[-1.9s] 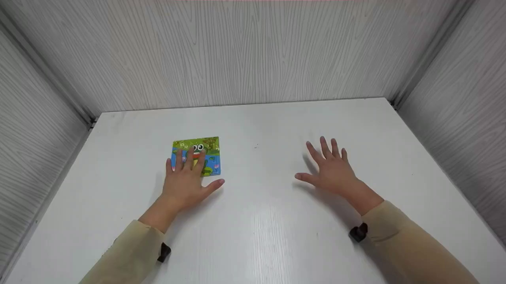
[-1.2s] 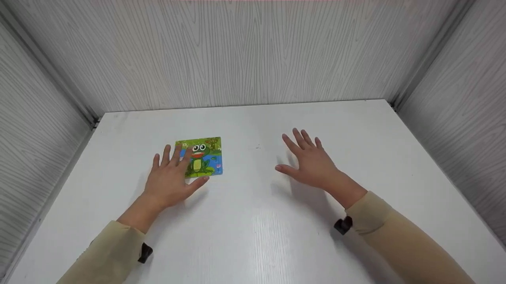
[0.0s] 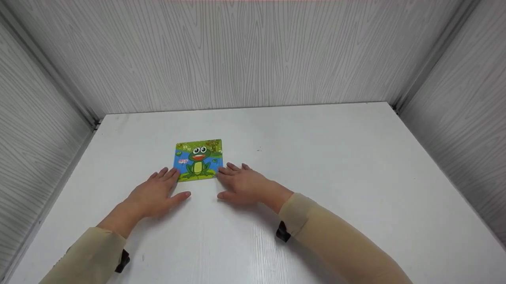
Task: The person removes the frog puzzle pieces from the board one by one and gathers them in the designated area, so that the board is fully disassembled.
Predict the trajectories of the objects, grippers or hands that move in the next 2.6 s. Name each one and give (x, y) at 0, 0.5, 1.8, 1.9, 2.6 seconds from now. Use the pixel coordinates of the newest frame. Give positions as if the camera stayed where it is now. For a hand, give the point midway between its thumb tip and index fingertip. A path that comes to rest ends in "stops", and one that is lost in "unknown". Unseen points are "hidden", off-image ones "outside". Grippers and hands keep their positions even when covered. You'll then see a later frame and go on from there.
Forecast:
frog puzzle board: (198, 160) (199, 160) (235, 168) (239, 169) (255, 182)
green and blue corner puzzle piece: (185, 149) (185, 149) (221, 156) (224, 157) (239, 169)
puzzle piece with frog eyes: (199, 148) (199, 149) (235, 155) (238, 156) (254, 168)
green and brown corner puzzle piece: (213, 148) (214, 148) (250, 154) (253, 155) (269, 168)
right hand: (214, 180) (216, 180) (256, 188) (259, 190) (277, 206)

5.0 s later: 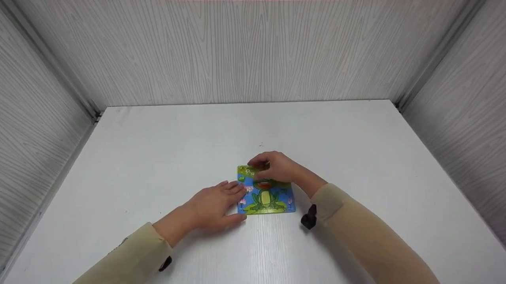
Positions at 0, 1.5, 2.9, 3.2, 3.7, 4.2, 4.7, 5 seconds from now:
green and blue corner puzzle piece: (247, 174) (249, 173) (248, 173) (249, 173) (262, 155) (290, 146) (294, 149) (295, 149)
right hand: (247, 168) (247, 171) (246, 171) (246, 170) (262, 150) (290, 141) (295, 143) (296, 144)

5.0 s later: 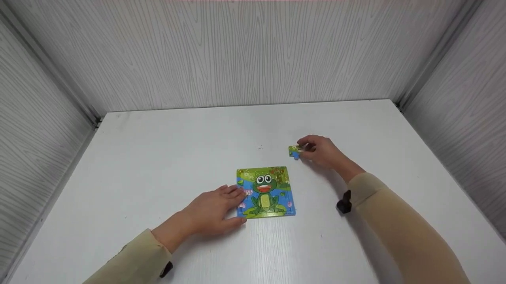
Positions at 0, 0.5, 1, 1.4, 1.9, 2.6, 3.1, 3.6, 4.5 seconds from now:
left hand: (243, 202) (243, 202) (243, 202) (243, 201) (243, 202) (255, 201) (255, 202) unknown
right hand: (295, 146) (295, 145) (283, 144) (267, 154) (258, 169) (258, 172) stops

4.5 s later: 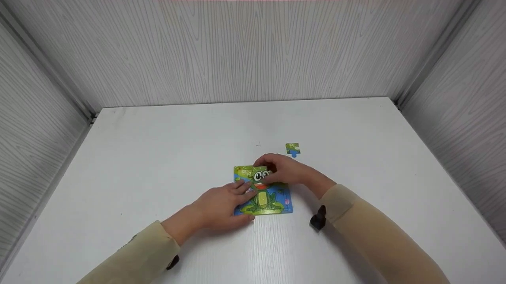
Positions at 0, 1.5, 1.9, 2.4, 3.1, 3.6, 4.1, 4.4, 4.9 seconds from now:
puzzle piece with frog eyes: (261, 174) (267, 151) (293, 142) (312, 142) (316, 144) stops
right hand: (254, 171) (266, 148) (290, 139) (310, 138) (314, 140) (315, 142) (315, 142) (316, 141) (306, 139)

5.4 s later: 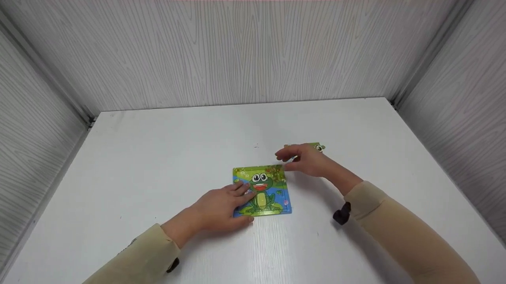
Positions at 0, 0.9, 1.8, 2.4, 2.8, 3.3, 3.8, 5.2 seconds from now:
green and brown corner puzzle piece: (275, 173) (275, 174) (276, 174) (275, 174) (275, 175) (274, 173) (274, 173) (294, 155)
left hand: (252, 201) (262, 198) stops
right hand: (276, 158) (267, 170) (268, 174) (267, 175) (267, 175) (264, 172) (268, 169) (293, 150)

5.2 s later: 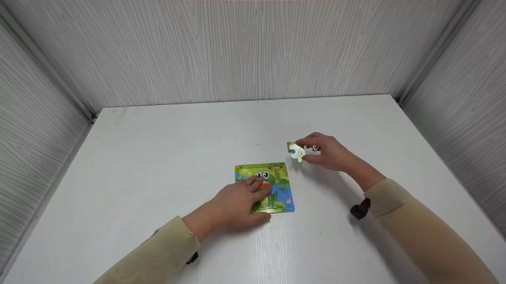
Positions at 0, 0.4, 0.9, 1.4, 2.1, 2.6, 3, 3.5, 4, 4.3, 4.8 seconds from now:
green and brown corner puzzle piece: (297, 152) (325, 142) (336, 144) stops
left hand: (267, 197) (267, 196) (267, 197) (267, 196) (267, 194) (260, 194) (247, 205) stops
right hand: (296, 147) (323, 136) (335, 138) (335, 140) (336, 140) (339, 135) (321, 134) (279, 155) (251, 181) stops

